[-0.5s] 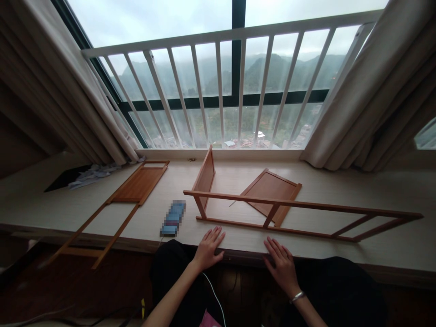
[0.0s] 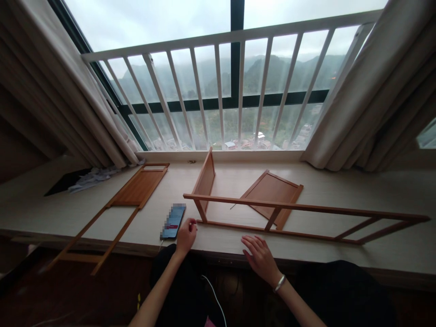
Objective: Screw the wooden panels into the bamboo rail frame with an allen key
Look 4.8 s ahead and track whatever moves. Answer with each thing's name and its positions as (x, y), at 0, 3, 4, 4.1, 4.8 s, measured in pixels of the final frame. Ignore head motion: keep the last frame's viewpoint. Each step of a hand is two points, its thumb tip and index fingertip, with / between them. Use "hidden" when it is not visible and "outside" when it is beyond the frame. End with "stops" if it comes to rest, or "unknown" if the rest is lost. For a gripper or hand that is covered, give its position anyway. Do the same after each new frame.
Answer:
small dark screw: hidden (185, 173) (228, 236) (233, 237) (249, 234)
left hand: (195, 225)/(198, 222) (185, 173)/(182, 173) (229, 238)/(228, 236) (232, 238)/(232, 236) (249, 236)/(248, 232)
right hand: (248, 251)/(242, 240) (228, 226)/(224, 213) (253, 248)/(245, 240) (262, 253)/(254, 246) (252, 241)/(253, 238)

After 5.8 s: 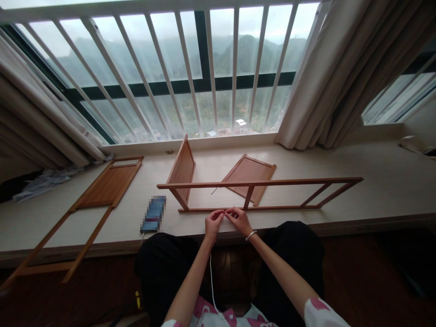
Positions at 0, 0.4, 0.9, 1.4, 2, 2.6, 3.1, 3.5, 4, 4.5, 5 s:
small dark screw: (225, 212) (226, 213) (227, 213) (229, 213) (247, 215) (249, 215) (258, 211) hidden hidden hidden hidden
left hand: (223, 214)/(224, 211) (225, 215)/(226, 213) (225, 218)/(228, 212) (226, 220)/(230, 213) (230, 192)/(231, 192) (229, 183)/(226, 183) unknown
right hand: (227, 214)/(227, 214) (228, 215)/(228, 216) (229, 215)/(229, 216) (231, 215)/(230, 215) (249, 216)/(249, 218) (251, 216)/(250, 217) (263, 209)/(260, 209) (266, 194)/(264, 195) (270, 188)/(269, 191) (268, 186)/(269, 191) (262, 192)/(259, 192)

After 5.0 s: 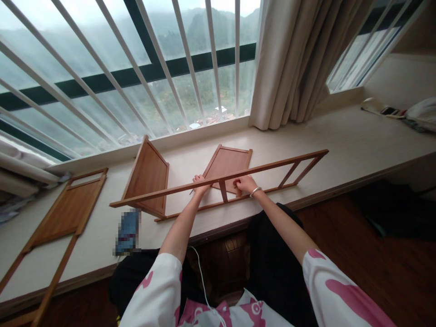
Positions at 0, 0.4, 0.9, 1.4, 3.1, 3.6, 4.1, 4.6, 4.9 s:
wooden shelf panel: (227, 167) (227, 167) (227, 167) (227, 168) (218, 158) (219, 159) (218, 156) (215, 159) (215, 161)
left hand: (213, 181)/(204, 178) (213, 182)/(204, 178) (214, 182)/(204, 178) (214, 182)/(206, 178) (206, 168)/(199, 164) (224, 174)/(216, 168) (224, 176)/(214, 164) (222, 178)/(210, 166) (221, 179)/(212, 164)
right hand: (237, 183)/(235, 184) (239, 189)/(236, 190) (237, 177)/(237, 177) (240, 176)/(240, 177) unknown

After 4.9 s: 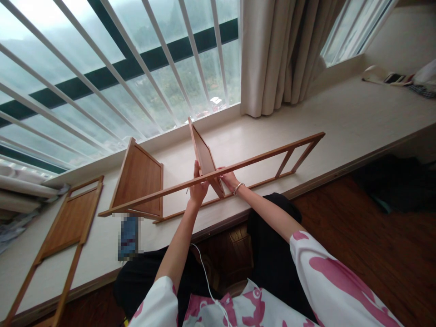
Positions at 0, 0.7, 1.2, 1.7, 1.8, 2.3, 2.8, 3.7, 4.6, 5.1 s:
wooden shelf panel: (206, 157) (205, 155) (203, 155) (199, 155) (199, 155) (199, 158) (197, 159) (192, 159) stops
bamboo rail frame with attached panel: (215, 183) (215, 183) (215, 183) (215, 183) (215, 183) (215, 183) (216, 183) (215, 175) stops
small dark screw: hidden hidden hidden hidden hidden (227, 201) (231, 195) (230, 187) (222, 199) (221, 197)
left hand: (208, 177)/(196, 163) (208, 174)/(208, 163) (205, 175)/(210, 166) (204, 176)/(208, 168) (204, 175)/(208, 167) (204, 177)/(209, 168) (204, 175)/(210, 167) (206, 168)/(209, 158) (204, 169)/(208, 161) (205, 171)/(206, 161)
right hand: (217, 173)/(218, 171) (217, 173)/(218, 172) (215, 175)/(215, 173) (221, 176)/(221, 176) (225, 182)/(224, 181) (229, 199)/(230, 199) (233, 192)/(234, 192) (230, 182)/(232, 183) (223, 201)/(224, 202) (223, 199)/(223, 201)

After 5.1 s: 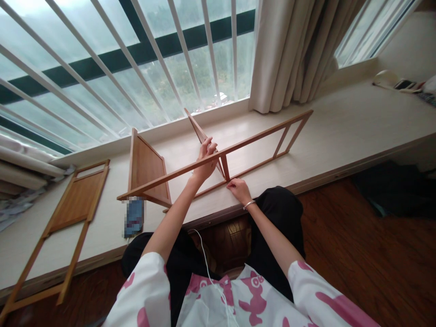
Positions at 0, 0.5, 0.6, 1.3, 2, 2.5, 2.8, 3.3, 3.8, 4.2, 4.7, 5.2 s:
wooden shelf panel: (205, 144) (205, 143) (204, 143) (191, 139) (191, 141) (190, 141) (189, 141) (188, 141) (189, 141) (192, 140) stops
left hand: (217, 156)/(219, 146) (221, 158)/(216, 143) (220, 156)/(216, 142) (211, 152)/(208, 140) (212, 150)/(210, 139) (210, 152)/(209, 141) (209, 153)/(209, 142) (204, 156)/(209, 144) (210, 148)/(212, 150) stops
right hand: (229, 187)/(228, 188) (228, 184)/(226, 185) (228, 184)/(226, 185) (224, 182)/(225, 179) stops

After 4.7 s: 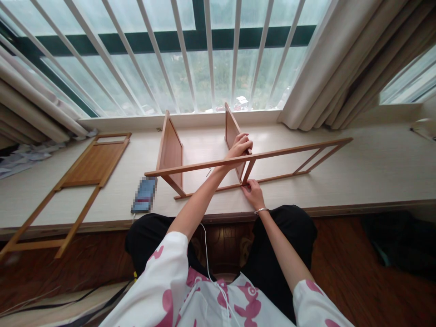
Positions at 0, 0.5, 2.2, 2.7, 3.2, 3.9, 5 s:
allen key: (209, 172) (209, 172) hidden hidden hidden (247, 195) (248, 194)

